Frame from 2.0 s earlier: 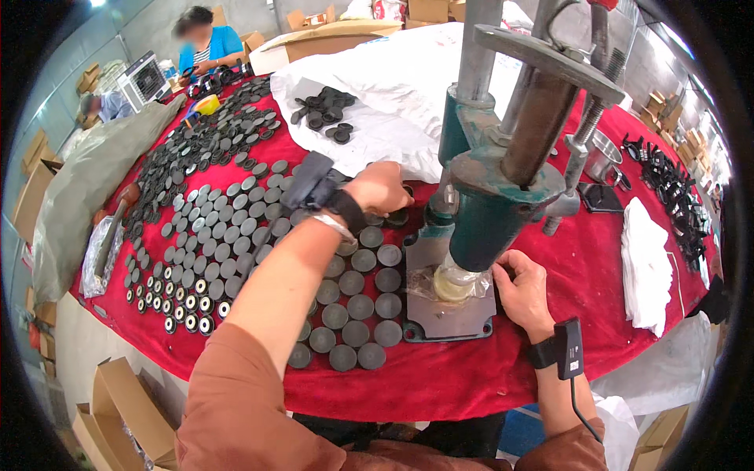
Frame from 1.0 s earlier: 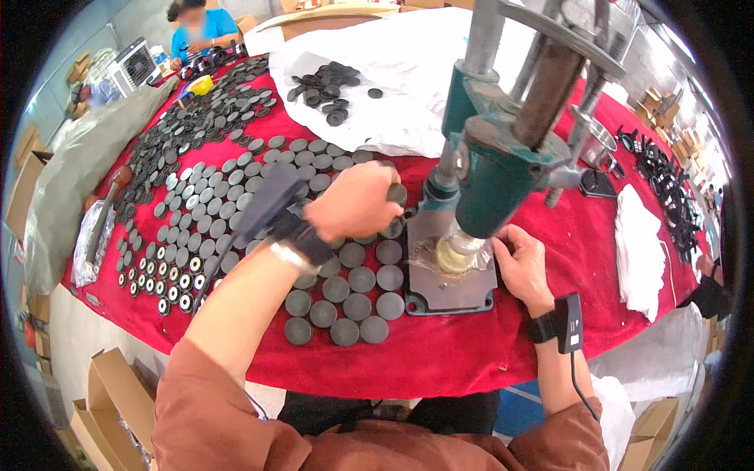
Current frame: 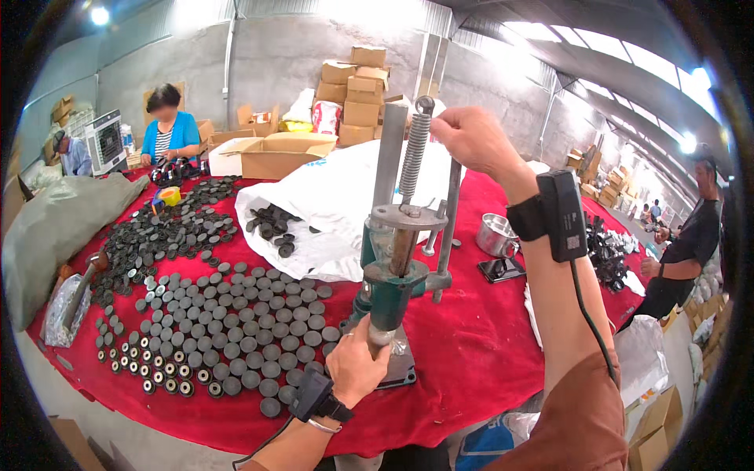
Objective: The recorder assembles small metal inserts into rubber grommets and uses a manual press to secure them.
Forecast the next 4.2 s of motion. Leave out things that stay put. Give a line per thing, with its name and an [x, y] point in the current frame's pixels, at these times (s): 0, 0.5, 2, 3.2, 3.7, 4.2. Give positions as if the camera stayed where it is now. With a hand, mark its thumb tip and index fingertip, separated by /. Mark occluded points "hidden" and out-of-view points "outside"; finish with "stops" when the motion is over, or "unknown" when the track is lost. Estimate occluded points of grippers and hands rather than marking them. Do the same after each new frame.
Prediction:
metal press lever with red knob: [452, 212] [474, 222] [474, 267] [459, 352] [474, 345] [470, 241]
left hand: [390, 345]/[374, 319] [390, 342]/[360, 305] [344, 390]/[333, 366] [356, 360]/[338, 328] [336, 374]/[319, 356] [371, 356]/[350, 341]
right hand: [434, 117]/[443, 120] [469, 125]/[474, 136] [506, 162]/[507, 172] [489, 385]/[499, 381] [528, 299]/[527, 299] [478, 136]/[477, 153]

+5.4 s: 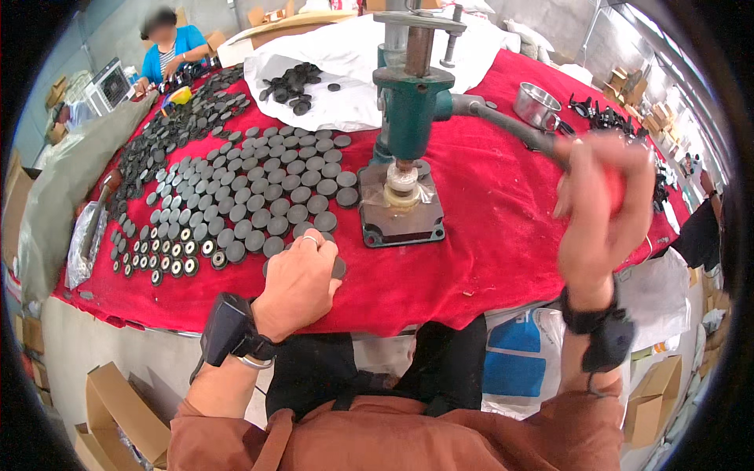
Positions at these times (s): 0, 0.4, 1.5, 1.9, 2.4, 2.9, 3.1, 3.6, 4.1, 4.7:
metal press lever with red knob: [524, 132] [531, 67] [519, 148] [507, 54] [511, 61] [530, 72] [520, 142] [530, 125] [537, 74] [521, 58]
dark gray round disc: [336, 268] [385, 198] [461, 207] stops
dark gray round disc: hidden hidden hidden [350, 194] [374, 186] [395, 189] [401, 199] stops
left hand: [338, 278]/[335, 252] [388, 208]/[381, 174] [353, 209]/[345, 191] [344, 206]/[340, 188] [372, 197]/[361, 160] [404, 197]/[380, 151] [375, 199]/[349, 151] [364, 130]/[368, 123] [410, 128]/[413, 130] [336, 260]/[328, 238]
right hand: [567, 156]/[580, 150] outside/[560, 4] [565, 186]/[579, 184] outside outside outside/[557, 10] [571, 179]/[585, 176] [581, 156]/[591, 129] [586, 40]/[582, 21] outside

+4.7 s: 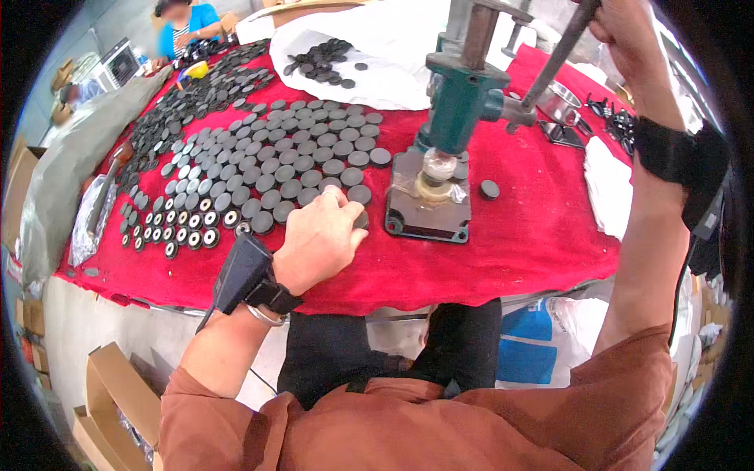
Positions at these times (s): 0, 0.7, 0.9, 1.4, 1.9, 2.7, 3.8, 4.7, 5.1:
metal press lever with red knob: [561, 53] [549, 66] [552, 69] [586, 116] [553, 172] [545, 68] [562, 141] [566, 72] [548, 185]
dark gray round disc: [359, 219] [425, 183] [443, 175] [443, 179] [438, 182] [438, 182] hidden hidden hidden
dark gray round disc: hidden hidden hidden hidden [327, 236] [423, 186] [462, 169] stops
dark gray round disc: hidden hidden hidden hidden hidden hidden [355, 195] [432, 183] [439, 181]
left hand: [365, 236]/[356, 213] [390, 205]/[400, 172] [426, 192]/[426, 157] [440, 194]/[415, 147] [340, 263]/[332, 234] [422, 197]/[419, 159] [361, 212]/[348, 188] [431, 193]/[413, 144] [401, 207]/[375, 147]
right hand: outside outside outside [645, 111]/[647, 82] [542, 250]/[587, 240] outside [595, 185]/[623, 166] outside [511, 283]/[556, 277]

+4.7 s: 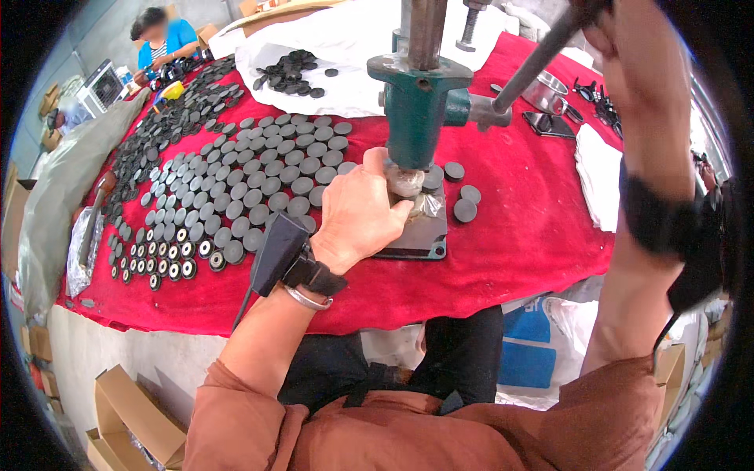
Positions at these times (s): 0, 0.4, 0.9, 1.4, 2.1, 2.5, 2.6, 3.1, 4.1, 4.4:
metal press lever with red knob: [540, 57] [514, 220] [511, 48] [502, 59] stops
dark gray round disc: [432, 177] [432, 177] [432, 177] [431, 178] [439, 201] [469, 238] [470, 239] [481, 242] [461, 238] [460, 240]
left hand: [403, 206]/[379, 155] [370, 225]/[336, 164] [405, 282]/[398, 257] [407, 292]/[404, 271] [429, 254]/[420, 224] [466, 256]/[454, 225] [467, 257]/[455, 228] [465, 251]/[469, 237] [441, 242]/[457, 238] [444, 244]/[457, 240]

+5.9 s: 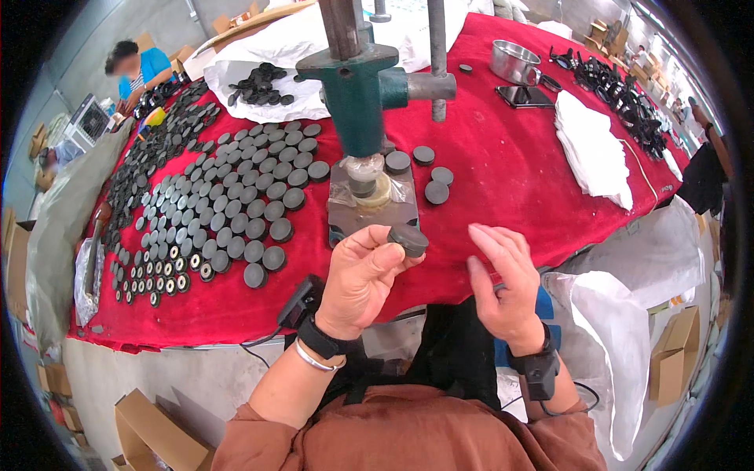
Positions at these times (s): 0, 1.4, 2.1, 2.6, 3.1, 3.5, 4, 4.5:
dark gray round disc: [436, 192] [428, 228] [414, 214] [420, 221] [414, 220] [411, 222] [421, 235] [418, 248]
dark gray round disc: [408, 239] [480, 190] stops
left hand: [382, 249]/[398, 228] [432, 250]/[417, 210] [395, 223]/[405, 213] [389, 223]/[413, 219] [384, 223]/[412, 218] [381, 226]/[410, 220] [398, 230]/[419, 232] [412, 250]/[428, 241]
right hand: [477, 265]/[472, 229] [441, 220]/[422, 224] [495, 259]/[476, 227] [476, 256]/[452, 220] [491, 257]/[471, 217] [486, 256]/[461, 225] [448, 244]/[435, 207] [435, 261]/[419, 232]

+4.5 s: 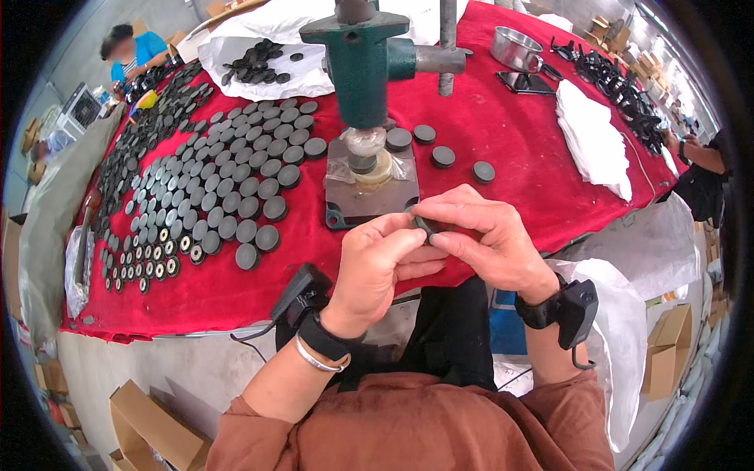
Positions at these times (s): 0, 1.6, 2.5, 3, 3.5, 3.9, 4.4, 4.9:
dark gray round disc: [443, 157] [443, 155] [412, 197] [429, 201] [425, 202] [423, 211] [460, 152] hidden
dark gray round disc: [423, 227] hidden [486, 171] [486, 171] [486, 171] [486, 171] hidden hidden
left hand: [414, 230]/[430, 221] [413, 226]/[415, 222] [414, 206]/[394, 184] [408, 208]/[396, 189] [407, 210]/[391, 191] [406, 218]/[392, 196] [423, 219]/[423, 207] [397, 214]/[397, 203]
right hand: [438, 242]/[422, 210] [442, 160]/[442, 144] [472, 230]/[445, 194] [486, 236]/[462, 203] [503, 236]/[479, 205] [470, 238]/[459, 195] [458, 162]/[459, 145] [396, 150]/[400, 133]

